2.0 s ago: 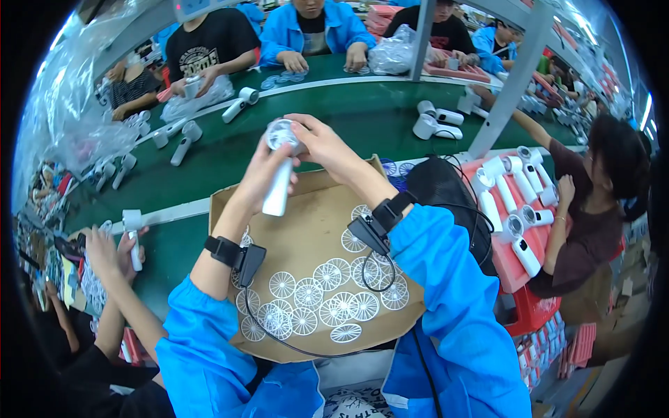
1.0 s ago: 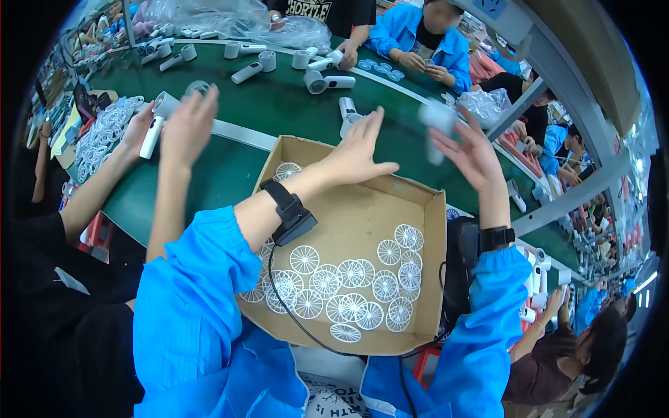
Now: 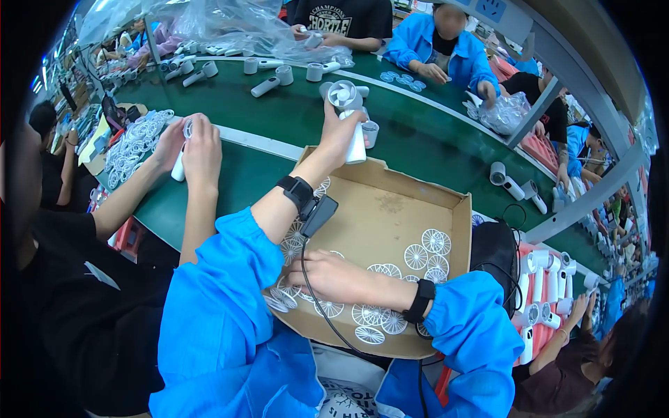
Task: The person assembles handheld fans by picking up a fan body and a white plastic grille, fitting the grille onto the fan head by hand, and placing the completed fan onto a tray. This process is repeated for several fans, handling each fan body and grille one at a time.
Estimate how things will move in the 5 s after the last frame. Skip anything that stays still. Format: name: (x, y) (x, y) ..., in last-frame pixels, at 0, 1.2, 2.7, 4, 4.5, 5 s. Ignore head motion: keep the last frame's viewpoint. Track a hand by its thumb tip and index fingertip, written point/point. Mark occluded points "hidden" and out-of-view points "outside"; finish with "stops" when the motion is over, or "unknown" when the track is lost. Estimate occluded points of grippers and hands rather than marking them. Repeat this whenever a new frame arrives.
white handheld fan: (349, 119) (385, 139) (386, 158) (342, 110) stops
round white plastic grille: (292, 280) (414, 147) (404, 132) hidden hidden hidden
left hand: (360, 115)/(339, 95) (406, 142)/(388, 89) (406, 157)/(400, 119) (390, 177)/(386, 175) (395, 175)/(385, 176) (401, 170)/(391, 173)
right hand: (300, 294)/(289, 279) (421, 149)/(417, 139) (405, 145)/(414, 124) (524, 152)/(518, 150) (533, 218)/(532, 207) (530, 207)/(533, 197)

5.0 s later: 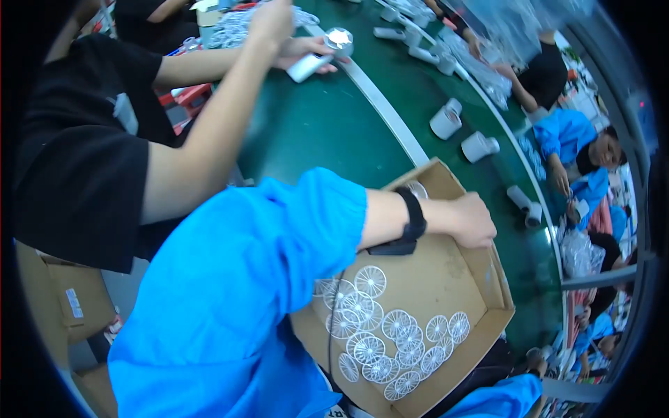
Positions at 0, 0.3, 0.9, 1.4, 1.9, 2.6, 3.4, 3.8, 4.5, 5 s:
white handheld fan: hidden (580, 297) (505, 215) (501, 212) (501, 212) (528, 227) (512, 215) (506, 241) stops
round white plastic grille: hidden hidden hidden hidden (353, 256) (525, 237) (533, 224) (526, 224) (524, 221) (530, 222)
left hand: (492, 243)/(481, 236) (499, 250)/(505, 233) (518, 216)/(514, 189) (514, 214)/(510, 178) (512, 211)/(507, 185) (527, 236)/(542, 168) (521, 223)/(526, 168) (507, 233)/(522, 190) (505, 234)/(525, 190) (517, 244)/(531, 207)
right hand: (532, 349)/(541, 343) (566, 301)/(582, 293) (356, 277)/(362, 246) (334, 287)/(338, 254) (343, 284)/(343, 255) (526, 235)/(529, 224) (525, 232)/(536, 218) (511, 232)/(530, 224) (512, 232)/(527, 222) (524, 232)/(540, 219)

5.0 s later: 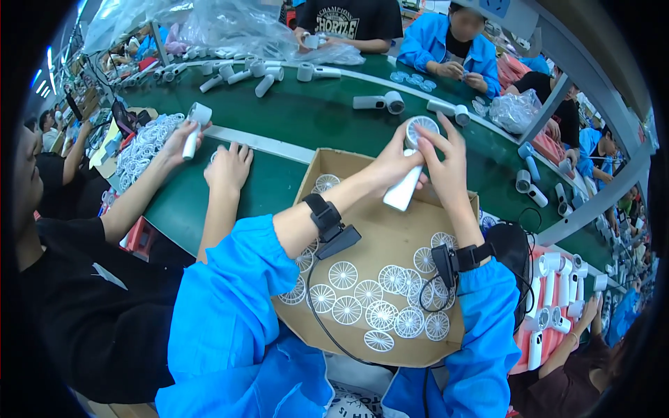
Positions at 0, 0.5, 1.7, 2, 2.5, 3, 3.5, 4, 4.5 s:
white handheld fan: (412, 162) (412, 162) (206, 143) stops
white handheld fan: (530, 187) (530, 187) (512, 177) (508, 185) (381, 119) (382, 142) (386, 145) (393, 139) (410, 135)
round white plastic grille: (422, 132) (434, 142) hidden hidden hidden hidden hidden hidden hidden
round white plastic grille: hidden hidden hidden hidden hidden hidden (303, 264) (427, 146) (432, 144)
left hand: (426, 155)/(418, 121) (421, 135)/(424, 118) (399, 174)/(394, 177) (400, 174)/(395, 178) (387, 120)/(389, 121) (394, 132)/(383, 122) (399, 138)/(387, 125) (403, 131)/(374, 94) (424, 143)/(393, 84)
right hand: (424, 142)/(426, 123) (439, 139)/(436, 125) (512, 190)/(520, 173) (507, 200)/(508, 191) (373, 194)/(377, 187) (310, 307)/(287, 275) (303, 286)/(290, 265) (419, 150)/(417, 138) (434, 144)/(433, 133)

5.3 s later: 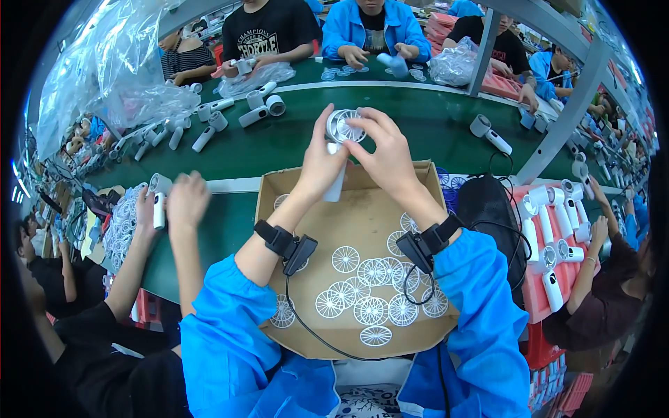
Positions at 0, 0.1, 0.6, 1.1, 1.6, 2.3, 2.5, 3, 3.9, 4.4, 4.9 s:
white handheld fan: (340, 153) (342, 153) (343, 156) (350, 154) (347, 162) (305, 135) stops
white handheld fan: (489, 133) (489, 133) (489, 133) (489, 133) (489, 133) (470, 135) (442, 121) (286, 154) (316, 148) (309, 145) (308, 147)
round white plastic grille: (345, 259) (345, 259) (345, 259) (345, 259) (345, 259) (345, 259) (345, 259) (347, 259) (357, 131) stops
left hand: (351, 147)/(330, 107) (352, 147)/(333, 107) (352, 152)/(338, 112) (356, 146)/(344, 109) (354, 140)/(348, 116) (354, 179)/(351, 177) (364, 168)/(360, 165) (335, 127)/(306, 105) (345, 134)/(308, 105) (347, 131)/(299, 92) (344, 133)/(306, 102)
right hand: (350, 142)/(353, 121) (351, 143)/(353, 124) (353, 149)/(353, 130) (354, 134)/(362, 101) (365, 124)/(361, 117) (475, 144)/(481, 140) (455, 133)/(455, 136) (350, 271)/(329, 254) (362, 132)/(359, 123) (364, 129)/(357, 123) (363, 130)/(354, 121)

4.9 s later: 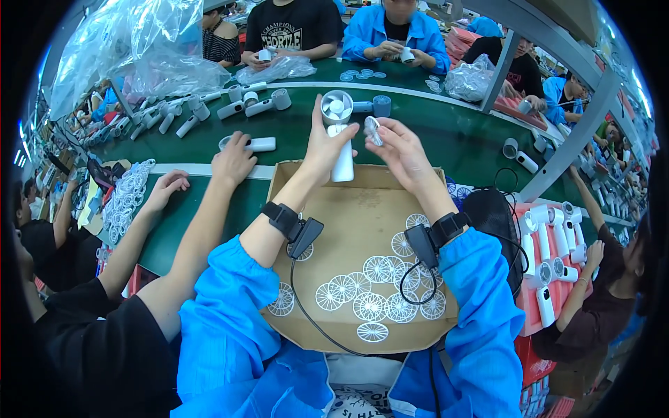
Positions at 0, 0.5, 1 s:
white handheld fan: (339, 134) (356, 149) (358, 151)
left hand: (360, 132)/(325, 98) (372, 148)/(354, 104) (375, 151)/(355, 107)
right hand: (379, 131)/(370, 122) (366, 142)/(371, 124) (366, 143)/(370, 128)

